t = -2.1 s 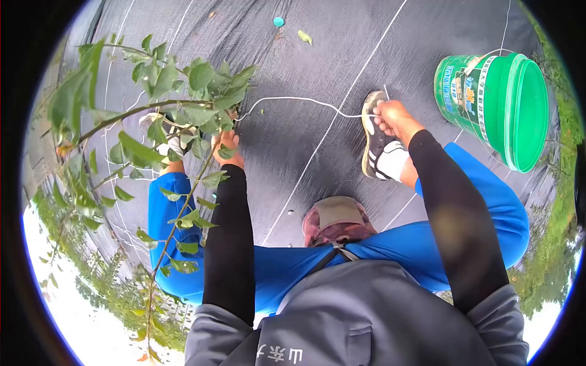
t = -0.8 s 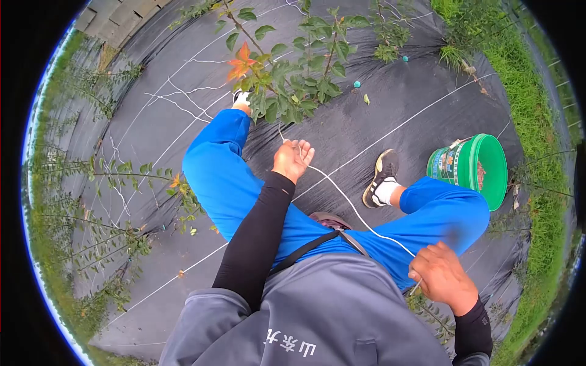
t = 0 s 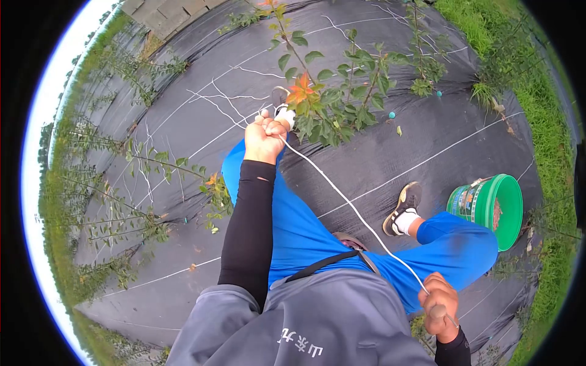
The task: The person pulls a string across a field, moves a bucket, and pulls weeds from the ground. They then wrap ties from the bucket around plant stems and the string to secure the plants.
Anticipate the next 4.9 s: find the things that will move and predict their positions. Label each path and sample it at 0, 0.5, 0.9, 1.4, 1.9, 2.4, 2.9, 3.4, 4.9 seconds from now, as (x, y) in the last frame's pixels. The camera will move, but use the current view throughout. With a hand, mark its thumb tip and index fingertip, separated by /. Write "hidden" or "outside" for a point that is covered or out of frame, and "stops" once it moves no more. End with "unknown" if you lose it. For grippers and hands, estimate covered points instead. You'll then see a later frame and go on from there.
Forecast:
white wire tie: (337, 190) (326, 177) (292, 197) (218, 92) (218, 92) hidden hidden hidden hidden
green plastic bucket: (487, 209) (487, 209) (487, 209) (487, 209) (487, 209) (487, 209) (487, 209) (493, 211) (532, 161)
left hand: (262, 114)/(263, 115) (224, 104)/(232, 96) (206, 93)/(211, 86) (137, 138)/(154, 126) (167, 196)/(179, 160) (558, 160)/(553, 120) (504, 189)/(496, 177) (511, 174)/(507, 172) (539, 163)/(538, 160)
right hand: (437, 311)/(431, 310) (440, 268)/(425, 262) (409, 290)/(406, 290) (286, 141)/(309, 115) (407, 228)/(412, 206) (497, 281)/(494, 273) (503, 274)/(498, 274) (513, 238)/(512, 232) (549, 184)/(546, 189)

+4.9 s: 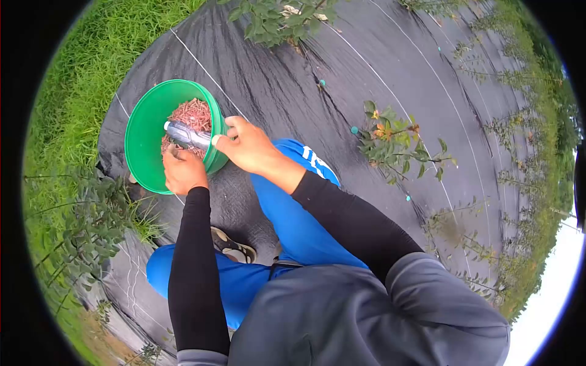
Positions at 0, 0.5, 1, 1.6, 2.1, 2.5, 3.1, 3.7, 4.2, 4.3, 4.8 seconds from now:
green plastic bucket: (176, 135) (177, 136) (178, 138) (176, 137) (178, 137) (180, 138) (182, 140) stops
small bunch of pink ties: hidden hidden hidden hidden hidden (306, 91) hidden hidden (394, 92) hidden hidden
right hand: (218, 140)/(229, 124) (358, 173)/(356, 174) (365, 136)/(368, 135) (366, 132)/(370, 132) (360, 130)/(362, 130) (311, 86)/(299, 83) (399, 88)/(394, 89) (384, 114)/(377, 111) (394, 88)/(391, 90) (395, 91)/(395, 96) (388, 117)/(383, 120)

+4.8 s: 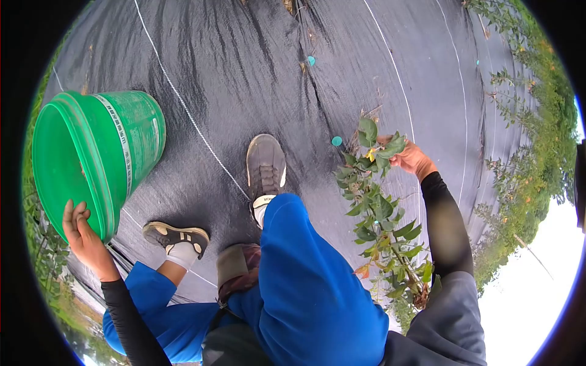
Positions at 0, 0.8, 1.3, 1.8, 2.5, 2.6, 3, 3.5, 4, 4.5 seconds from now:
right hand: (388, 146)/(379, 142) (399, 142)/(383, 138) (396, 139)/(391, 134) (389, 145)/(383, 138) (404, 177)/(396, 177) (390, 176)/(385, 176) (374, 171)/(365, 163) (368, 174)/(358, 168) (366, 173)/(363, 167) (420, 210)/(413, 211)

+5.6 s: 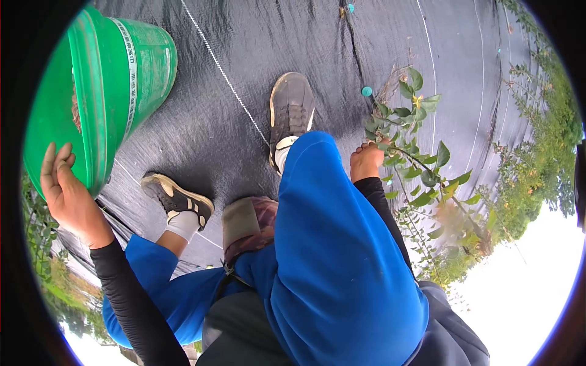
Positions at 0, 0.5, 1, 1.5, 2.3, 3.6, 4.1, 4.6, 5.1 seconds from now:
green plastic bucket: (98, 94) (97, 94) (97, 96) (96, 98) (76, 125) (80, 106) (87, 97) stops
small bunch of pink ties: hidden hidden hidden hidden (384, 227) hidden (372, 139) (353, 133) (330, 63)
right hand: (387, 139)/(372, 141) (382, 138)/(369, 135) (377, 145)/(371, 145) (364, 155)/(361, 154) (384, 229)/(383, 220) (377, 128)/(369, 124) (382, 133)/(377, 136) (355, 129)/(348, 125) (334, 39)/(312, 26)

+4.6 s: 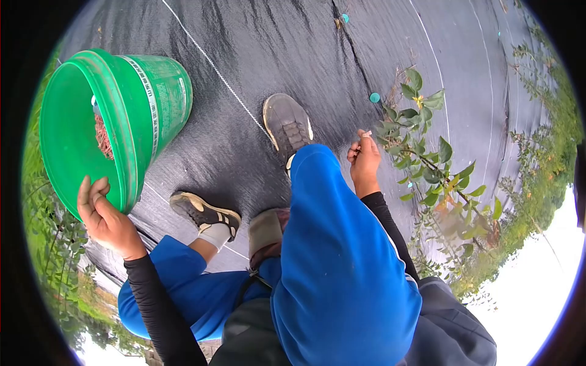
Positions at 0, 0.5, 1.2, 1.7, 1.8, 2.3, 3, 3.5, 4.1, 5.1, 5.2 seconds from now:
green plastic bucket: (113, 128) (114, 126) (116, 137) (117, 136) (116, 137) (83, 162) (92, 282) (92, 282) (92, 282) (87, 219) (88, 215)
small bunch of pink ties: (363, 139) (324, 78) hidden hidden hidden hidden outside (207, 361) (194, 346) hidden hidden
left hand: (94, 197)/(86, 177) (95, 198)/(87, 177) (93, 196)/(89, 173) (93, 195)/(89, 175) (93, 195)/(90, 174) (95, 200)/(88, 183) outside outside/(194, 363) (178, 352)/(175, 347) outside outside/(167, 361)
right hand: (365, 135)/(358, 132) (323, 55)/(303, 47) (388, 112)/(391, 102) (388, 119)/(394, 115) (388, 120)/(395, 116) (355, 81)/(361, 78) outside (186, 365)/(180, 352) (169, 353)/(172, 343) (89, 227)/(82, 191) (100, 224)/(93, 192)

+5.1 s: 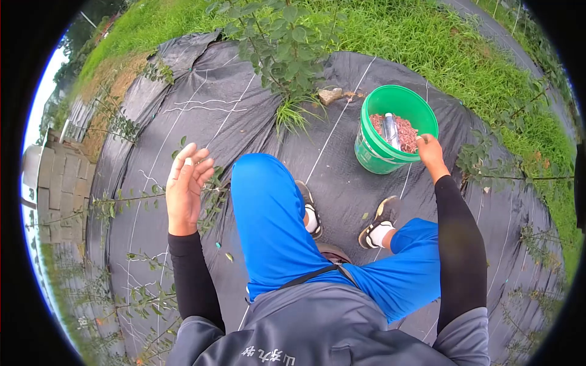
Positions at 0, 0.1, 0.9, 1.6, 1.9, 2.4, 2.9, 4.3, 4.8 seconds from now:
green plastic bucket: (396, 128) (396, 128) (392, 119) (390, 122) (391, 123) (389, 124) (392, 119) (377, 121) (359, 134)
clump of grassy weed: (291, 113) (291, 113) (289, 120) (278, 128) (273, 133) (260, 144) (255, 141) (423, 66) hidden
left hand: (191, 161)/(197, 146) (197, 152)/(202, 142) (277, 107)/(280, 113) (282, 115)/(277, 116) (278, 117)/(273, 119) (261, 137)/(257, 138) (257, 132)/(252, 134) (318, 184)/(312, 172) (218, 199)/(220, 195)
right hand: (418, 138)/(421, 136) (413, 142)/(416, 140) (411, 128)/(414, 127) (411, 130)/(412, 129) (412, 131)/(412, 130) (412, 132)/(412, 129) (410, 130)/(412, 128) (462, 44)/(448, 49) (415, 146)/(415, 130)

